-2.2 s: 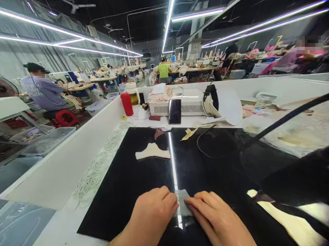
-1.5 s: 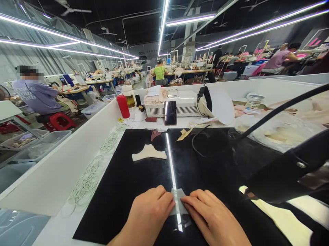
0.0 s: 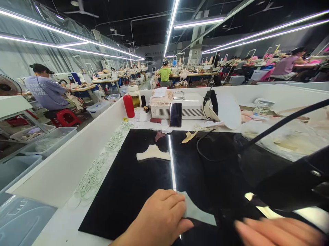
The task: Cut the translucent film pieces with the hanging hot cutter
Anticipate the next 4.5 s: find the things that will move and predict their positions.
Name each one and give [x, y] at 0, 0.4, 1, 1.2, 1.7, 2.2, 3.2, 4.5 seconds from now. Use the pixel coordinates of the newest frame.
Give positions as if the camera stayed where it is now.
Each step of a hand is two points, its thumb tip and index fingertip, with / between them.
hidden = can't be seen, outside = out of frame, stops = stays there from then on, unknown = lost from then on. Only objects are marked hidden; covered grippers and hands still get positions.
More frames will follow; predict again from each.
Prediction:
black hot cutter: [303, 181] [280, 176] [232, 164] [234, 163] [234, 163] [232, 163] [216, 160] [315, 204]
translucent film piece: [186, 206] [188, 212] [190, 212] [190, 212] [189, 212] [189, 212] [191, 214] [191, 215]
left hand: [197, 226]/[188, 210] [201, 238]/[188, 218] [201, 239]/[188, 218] [202, 238]/[189, 218] [200, 236]/[188, 218] [200, 237]/[187, 218] [201, 239]/[188, 218] [194, 232]/[190, 218]

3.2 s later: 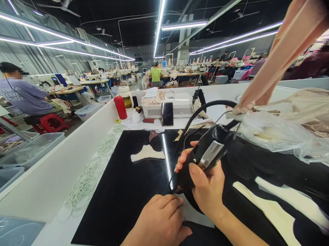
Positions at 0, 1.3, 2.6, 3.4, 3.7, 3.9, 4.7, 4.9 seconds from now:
black hot cutter: [205, 154] [285, 185] [286, 185] [194, 176] [194, 173] [194, 174] [194, 178] [208, 172]
translucent film piece: [186, 208] [186, 209] [187, 211] [164, 216] [164, 218] [164, 220] [161, 218] [174, 219]
left hand: [196, 231]/[183, 213] [190, 225]/[185, 212] [183, 220]/[186, 215] [156, 223]/[158, 215] [154, 218]/[159, 210] [151, 212]/[158, 210] [149, 210]/[160, 208] [146, 220]/[161, 225]
right hand: [189, 160]/[193, 149] [255, 192]/[251, 169] [250, 204]/[247, 170] [172, 189]/[179, 166] [171, 189]/[177, 168] [170, 189]/[177, 168] [169, 194]/[173, 171] [180, 191]/[187, 158]

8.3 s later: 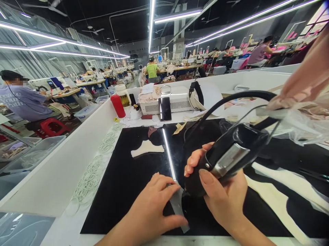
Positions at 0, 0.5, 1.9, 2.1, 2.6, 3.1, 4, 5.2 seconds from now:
black hot cutter: [227, 157] [236, 159] [252, 173] [256, 179] [260, 161] [243, 163] [251, 156] [269, 154]
translucent film piece: [176, 200] [178, 204] [178, 203] [179, 204] [181, 191] [184, 203] [186, 197] [185, 200]
left hand: [185, 226]/[183, 189] [189, 237]/[183, 190] [191, 238]/[185, 192] [191, 238]/[185, 192] [173, 196]/[177, 197] [182, 217]/[184, 206] [182, 224]/[186, 207] [183, 227]/[185, 211]
right hand: [199, 166]/[207, 152] [199, 169]/[206, 154] [211, 188]/[214, 167] [214, 194]/[216, 172] [218, 171]/[228, 156] [205, 178]/[213, 159] [212, 169]/[220, 154] [226, 168]/[235, 154]

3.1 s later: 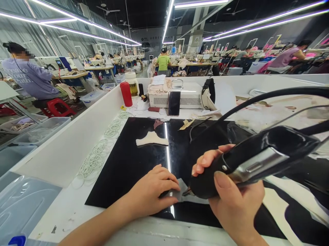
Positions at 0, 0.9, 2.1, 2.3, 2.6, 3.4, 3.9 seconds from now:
black hot cutter: [248, 163] [257, 158] [277, 158] [274, 158] [263, 161] [266, 157] [260, 156]
left hand: [177, 203]/[181, 194] [177, 208]/[183, 195] [177, 211]/[181, 198] [180, 216]/[187, 197] [179, 217]/[187, 196] [174, 214]/[186, 197] [170, 193]/[178, 184]
right hand: [213, 168]/[222, 153] [219, 161]/[229, 149] [235, 162]/[246, 150] [236, 158]/[249, 147] [231, 161]/[242, 150] [239, 155]/[252, 147] [234, 156]/[247, 147]

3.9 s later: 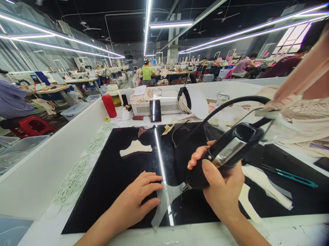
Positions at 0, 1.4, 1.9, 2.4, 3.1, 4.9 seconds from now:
black hot cutter: [226, 152] [235, 155] hidden hidden hidden hidden
translucent film piece: [167, 195] [166, 195] [167, 187] [145, 180] [139, 147] [137, 148]
left hand: [158, 202]/[165, 191] [160, 195]/[162, 186] [162, 194]/[161, 192] [145, 180]/[141, 174] [133, 144]/[133, 143] unknown
right hand: [200, 156]/[209, 147] [187, 164]/[195, 152] unknown

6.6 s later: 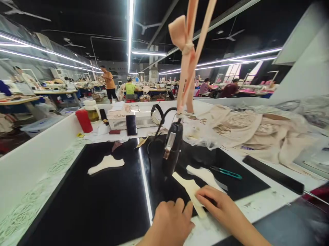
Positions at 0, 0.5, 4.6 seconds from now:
translucent film piece: [193, 190] [191, 190] [125, 218]
left hand: [193, 226]/[188, 203] [192, 224]/[188, 197] [126, 202]/[121, 206]

